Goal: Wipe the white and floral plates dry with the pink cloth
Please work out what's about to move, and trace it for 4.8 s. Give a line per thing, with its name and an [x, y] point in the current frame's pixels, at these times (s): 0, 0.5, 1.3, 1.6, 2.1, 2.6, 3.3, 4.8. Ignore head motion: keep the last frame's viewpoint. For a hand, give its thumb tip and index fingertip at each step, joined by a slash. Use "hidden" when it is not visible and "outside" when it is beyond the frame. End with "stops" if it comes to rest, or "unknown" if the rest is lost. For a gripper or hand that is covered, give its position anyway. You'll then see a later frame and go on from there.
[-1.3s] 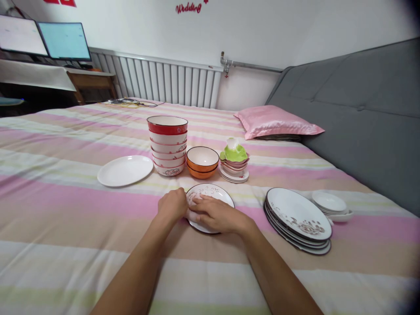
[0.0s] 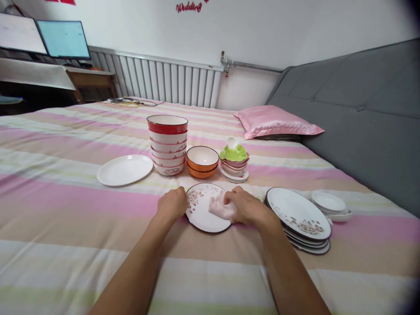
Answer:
pink cloth: [221, 207] [216, 195] [198, 199] [198, 216] [229, 214] [212, 189] [222, 205] [210, 194]
left hand: [184, 193]/[183, 198] [185, 193]/[183, 198] [183, 197]/[183, 198] [183, 196]/[183, 198] [183, 197]/[183, 198] [183, 196]/[183, 198] [185, 193]/[184, 198] [211, 194]/[215, 178]
right hand: [236, 219]/[226, 206] [227, 199]/[219, 193] [211, 200]/[194, 191] [211, 211]/[188, 210] [239, 212]/[225, 211] [225, 191]/[209, 181] [235, 208]/[221, 209] [212, 187]/[211, 176]

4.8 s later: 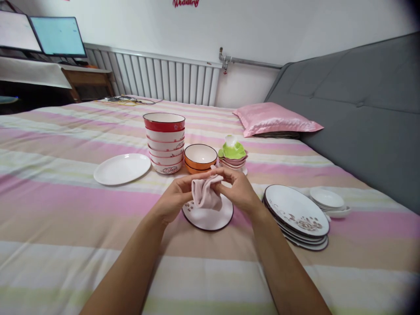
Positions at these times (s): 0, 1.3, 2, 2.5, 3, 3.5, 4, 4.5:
pink cloth: [207, 192] [200, 202] [205, 206] [213, 203] [233, 197] [226, 189] [220, 200] [216, 218]
left hand: [207, 193]/[212, 176] [195, 171]/[209, 179] [202, 174]/[208, 184] [213, 189]/[215, 201] [215, 197]/[224, 196] [202, 174]/[212, 179] [184, 166]/[209, 184] [216, 213]/[220, 215]
right hand: [209, 185]/[207, 174] [205, 189]/[197, 174] [215, 201]/[208, 207] [222, 175]/[218, 177] [249, 157]/[250, 160] [257, 155]/[258, 159] [243, 157]/[244, 164] [222, 169]/[222, 172]

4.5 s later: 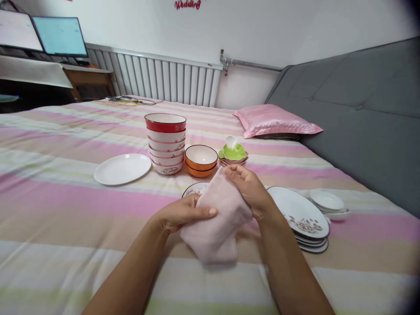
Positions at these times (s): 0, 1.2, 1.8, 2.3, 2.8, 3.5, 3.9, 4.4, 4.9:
white floral plate with dark rim: [202, 199] [202, 199] [207, 205] [203, 205] [203, 200] [203, 193] [202, 191] [189, 179] [193, 181]
pink cloth: [217, 219] [204, 214] [207, 212] [208, 216] [208, 207] [221, 187] [207, 182] [204, 194] [242, 188]
left hand: [217, 214]/[221, 216] [186, 181]/[185, 183] [194, 194]/[186, 196] [201, 184]/[199, 191] unknown
right hand: [224, 170]/[224, 173] [208, 212]/[206, 208] [221, 197]/[223, 189] [220, 189]/[218, 180] [199, 190]/[207, 175] [205, 186]/[201, 169] [198, 193]/[185, 178] [206, 203]/[189, 203] [247, 169]/[240, 170]

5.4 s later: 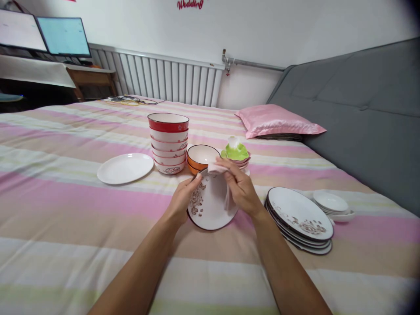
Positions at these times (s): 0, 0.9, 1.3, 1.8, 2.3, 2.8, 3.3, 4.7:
white floral plate with dark rim: [211, 199] [213, 207] [212, 205] [210, 198] [208, 185] [201, 178] [199, 174] [207, 197]
pink cloth: [224, 182] [231, 193] [233, 193] [233, 191] [226, 189] [218, 194] [215, 197] [218, 185]
left hand: [203, 174]/[210, 175] [214, 184]/[223, 181] [211, 180]/[219, 180] [201, 173]/[209, 178] [185, 166]/[194, 164] [174, 164]/[184, 158] [175, 163]/[184, 156] [205, 184]/[208, 180]
right hand: [225, 172]/[216, 162] [219, 181]/[218, 173] [223, 180]/[219, 173] [227, 174]/[224, 169] [228, 167]/[226, 168] [226, 170]/[222, 165] [224, 171]/[223, 166] [212, 183]/[209, 179]

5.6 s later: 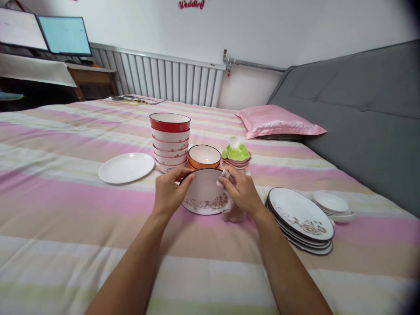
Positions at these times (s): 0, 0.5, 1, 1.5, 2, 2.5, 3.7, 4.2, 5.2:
white floral plate with dark rim: [205, 192] [200, 189] [196, 187] [196, 193] [200, 190] [207, 194] [200, 191] [195, 189] [189, 185]
pink cloth: [229, 200] [229, 202] [228, 202] [208, 185] [215, 180] [217, 179] [224, 200] [222, 201] [219, 199]
left hand: [195, 175]/[193, 173] [183, 174]/[181, 173] [178, 175]/[175, 173] [195, 181]/[201, 168] [194, 175]/[195, 170] [203, 179]/[205, 171] [190, 172]/[193, 167] [179, 169]/[181, 167] [173, 170]/[171, 168]
right hand: [221, 178]/[218, 174] [220, 179]/[218, 176] [217, 180]/[216, 178] [206, 187]/[203, 181] [212, 182]/[207, 174] [213, 182]/[209, 172] [215, 180]/[211, 176] [215, 180]/[211, 179] [213, 185]/[213, 186]

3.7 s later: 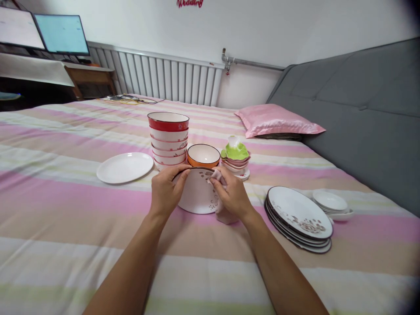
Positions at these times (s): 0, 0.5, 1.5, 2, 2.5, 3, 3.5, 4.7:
white floral plate with dark rim: [199, 191] [193, 188] [188, 185] [189, 189] [192, 189] [200, 192] [196, 189] [190, 185]
pink cloth: [223, 199] [221, 200] [217, 198] [205, 186] [206, 183] [216, 179] [219, 198] [216, 198]
left hand: [188, 171]/[191, 167] [177, 168]/[179, 166] [171, 170]/[169, 167] [189, 177]/[190, 164] [191, 175]/[191, 169] [197, 175]/[193, 172] [187, 172]/[183, 170] [174, 172]/[169, 169]
right hand: [213, 180]/[210, 175] [213, 180]/[210, 178] [211, 185]/[211, 185] [204, 189]/[203, 187] [205, 187]/[202, 182] [214, 179]/[207, 171] [212, 178]/[208, 173] [211, 182]/[210, 183]

